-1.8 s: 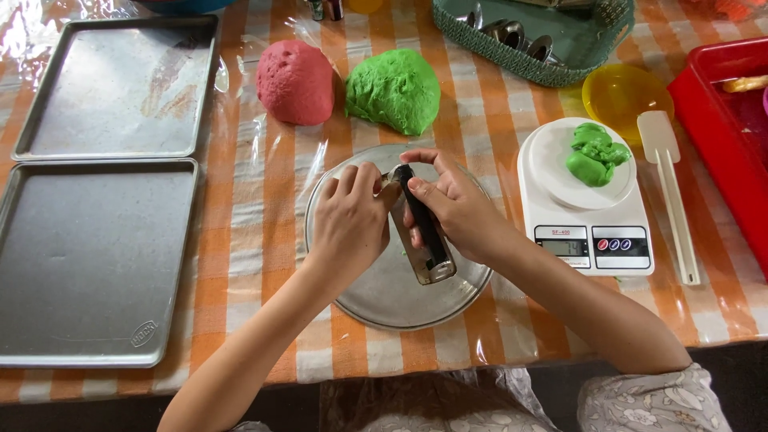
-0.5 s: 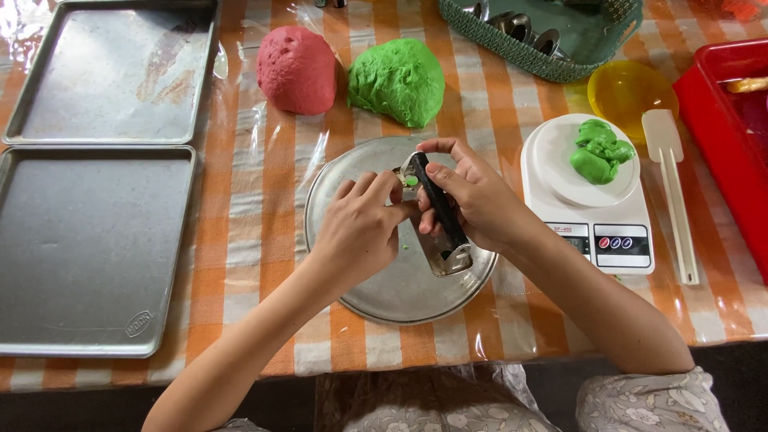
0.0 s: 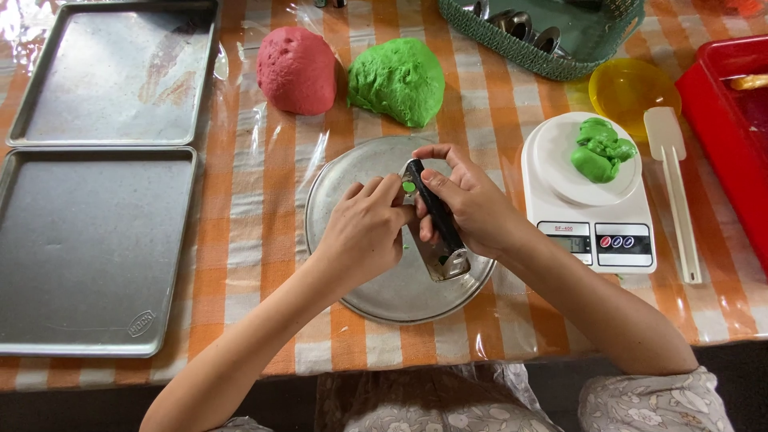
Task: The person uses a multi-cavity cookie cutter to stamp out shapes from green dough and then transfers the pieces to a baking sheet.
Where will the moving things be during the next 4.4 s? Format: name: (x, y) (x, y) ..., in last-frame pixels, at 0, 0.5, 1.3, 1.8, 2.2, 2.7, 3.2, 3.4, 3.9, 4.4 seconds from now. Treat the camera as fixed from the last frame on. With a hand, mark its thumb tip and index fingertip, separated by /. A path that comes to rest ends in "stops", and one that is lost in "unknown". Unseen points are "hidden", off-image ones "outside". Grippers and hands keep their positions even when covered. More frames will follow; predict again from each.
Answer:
metal multi-cavity cookie cutter with black handle: (434, 221) (438, 222) (433, 222) (434, 222) (435, 218) (444, 233) (437, 232) (435, 236) (438, 237) (440, 227)
left hand: (391, 231)/(402, 228) (398, 223)/(406, 227) (397, 221)/(399, 228) (403, 230)/(409, 226) (400, 228)/(411, 229) (415, 260)/(430, 262) (415, 265)/(419, 269) (413, 271)/(415, 274) (418, 268)/(415, 275) (412, 257)/(421, 259)
right hand: (423, 171)/(416, 156) (424, 178)/(415, 163) (425, 176)/(421, 164) (426, 180)/(423, 171) (433, 173)/(429, 164) (442, 187)/(436, 178) (434, 188)/(428, 179) (430, 193)/(424, 184) (430, 195)/(424, 184) (440, 182)/(433, 174)

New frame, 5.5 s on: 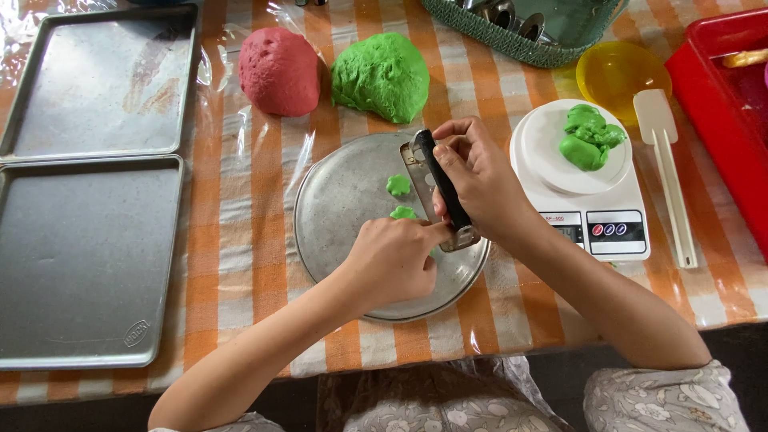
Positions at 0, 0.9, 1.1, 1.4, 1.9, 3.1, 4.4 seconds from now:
metal multi-cavity cookie cutter with black handle: (439, 191) (445, 171) (449, 161) (439, 142) (489, 88) (471, 105) (471, 105)
green flower-shaped dough piece: (403, 214) (403, 214) (403, 214) (403, 214) (403, 214) (407, 218) (13, 186)
left hand: (417, 264)/(445, 240) (426, 233)/(439, 224) (423, 218)/(440, 213) (432, 200)/(452, 191) (382, 207)/(400, 200) (399, 215)/(405, 203) (7, 179)/outside
right hand: (437, 147)/(435, 135) (450, 129)/(449, 118) (461, 119)/(456, 108) (456, 105)/(445, 91) (510, 116)/(482, 94) (457, 225)/(427, 214) (457, 233)/(424, 222)

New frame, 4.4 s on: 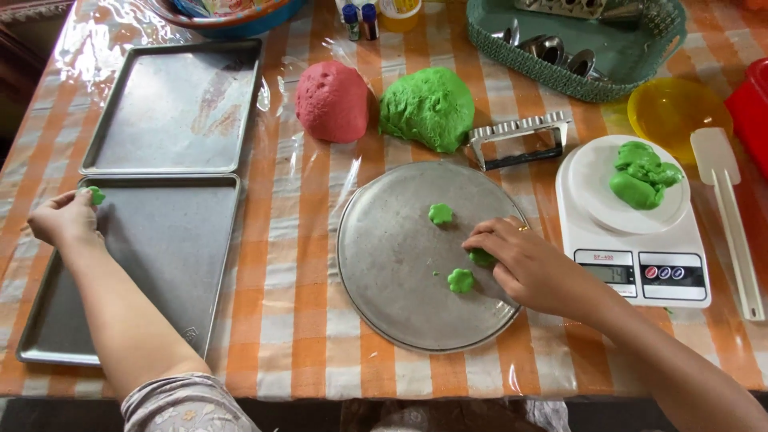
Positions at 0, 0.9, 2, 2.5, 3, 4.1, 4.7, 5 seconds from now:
green flower-shaped dough piece: (461, 281) (461, 281) (444, 271) (226, 235) (90, 212) stops
green flower-shaped dough piece: (440, 214) (440, 214) (440, 214) (440, 214) (440, 214) hidden (438, 212) (281, 175)
left hand: (89, 189)/(82, 193) (88, 176)/(62, 180) (452, 287)/(453, 270) (79, 181)/(73, 190) (82, 205)/(78, 202) (443, 211)/(463, 201) (430, 216)/(444, 213) (283, 187)/(290, 168)
right hand: (500, 264)/(465, 251) (486, 271)/(457, 235) (518, 248)/(476, 214) (501, 244)/(470, 214) (500, 245)/(468, 215) (520, 250)/(477, 219) (523, 253)/(479, 223) (519, 252)/(479, 226)

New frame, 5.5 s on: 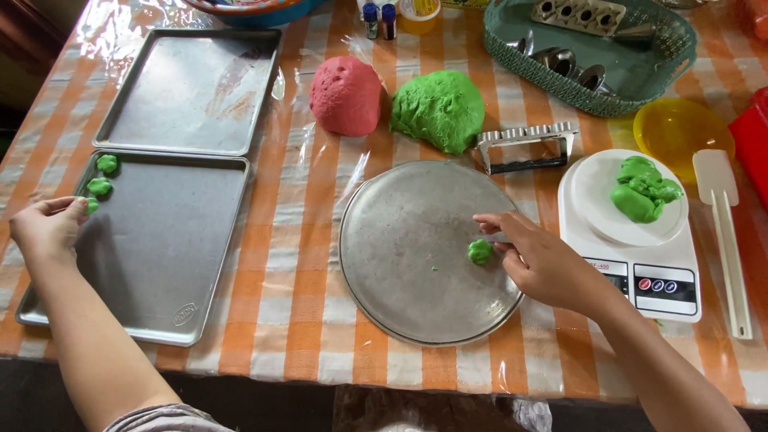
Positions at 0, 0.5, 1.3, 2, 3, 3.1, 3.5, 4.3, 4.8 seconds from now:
metal multi-cavity cookie cutter with black handle: (526, 148) (526, 148) (526, 148) (526, 148) (526, 148) (526, 148) (533, 140) (551, 122) (430, 180)
green flower-shaped dough piece: (480, 251) (480, 251) (480, 251) (441, 245) (83, 244) (81, 242) (86, 247) stops
left hand: (87, 198)/(79, 200) (88, 204)/(83, 205) (466, 245)/(481, 241) (449, 258)/(452, 242) (84, 234)/(72, 242) (82, 232)/(65, 240) (300, 148)/(303, 131) (524, 155)/(544, 139) (406, 170)/(432, 168)
right hand: (508, 252)/(477, 227) (507, 252)/(476, 228) (531, 251)/(496, 205) (532, 252)/(493, 213) (521, 245)/(485, 212) (521, 246)/(484, 211) (520, 250)/(480, 218) (706, 163)/(669, 144) (575, 206)/(559, 195)

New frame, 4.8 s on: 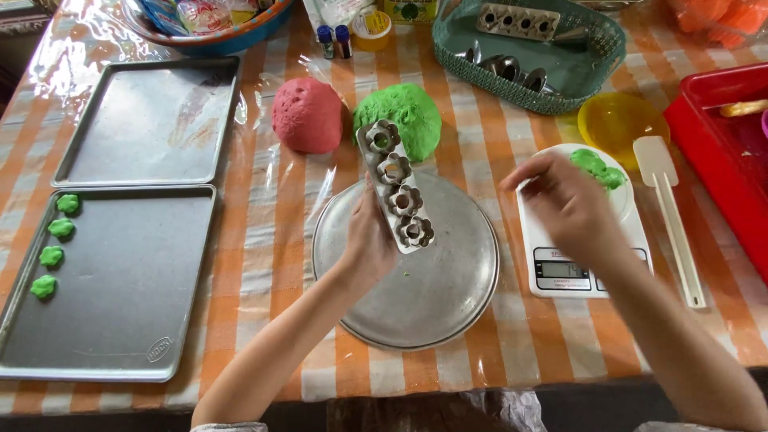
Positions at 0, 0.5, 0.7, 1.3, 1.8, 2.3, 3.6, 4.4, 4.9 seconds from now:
metal multi-cavity cookie cutter with black handle: (395, 185) (386, 203) (390, 206) (412, 213) (412, 213) (429, 223) (445, 233) (573, 41) (543, 53)
left hand: (371, 177)/(397, 173) (367, 192)/(396, 190) (373, 192)/(397, 201) (395, 190)/(415, 212) (390, 186)/(413, 208) (414, 198)/(437, 225) (416, 203)/(421, 244) (369, 174)/(373, 152) (375, 150)/(381, 131)
right hand: (528, 196)/(511, 187) (451, 275)/(409, 261) (466, 255)/(411, 248) (475, 233)/(419, 233) (468, 245)/(411, 244) (501, 225)/(445, 214) (462, 237)/(467, 201) (554, 63)/(547, 39) (642, 117)/(633, 119)

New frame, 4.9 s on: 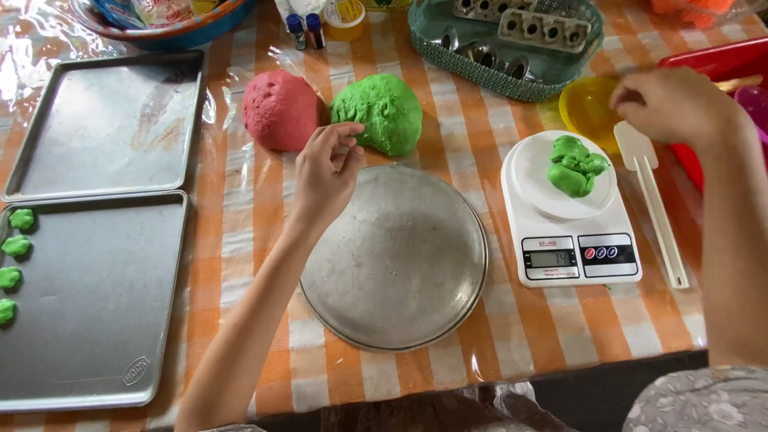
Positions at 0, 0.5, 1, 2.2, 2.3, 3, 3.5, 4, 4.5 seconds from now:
white spatula: (654, 200) (684, 200) (594, 131) (400, 71) (396, 71) (406, 79) (429, 58) (392, 61) (441, 55)
left hand: (356, 150)/(362, 130) (416, 160)/(394, 99) (388, 148)/(397, 128) (388, 156)/(389, 145) (386, 156)/(386, 146) (382, 160)/(389, 153) (397, 160)/(376, 151) (378, 159)/(375, 146) (387, 163)/(360, 145)
right hand: (624, 104)/(614, 106) (676, 194)/(685, 161) (591, 109)/(560, 67) (401, 124)/(393, 114) (395, 124)/(389, 114) (399, 124)/(394, 123) (420, 116)/(417, 112) (384, 117)/(381, 113) (412, 111)/(412, 104)

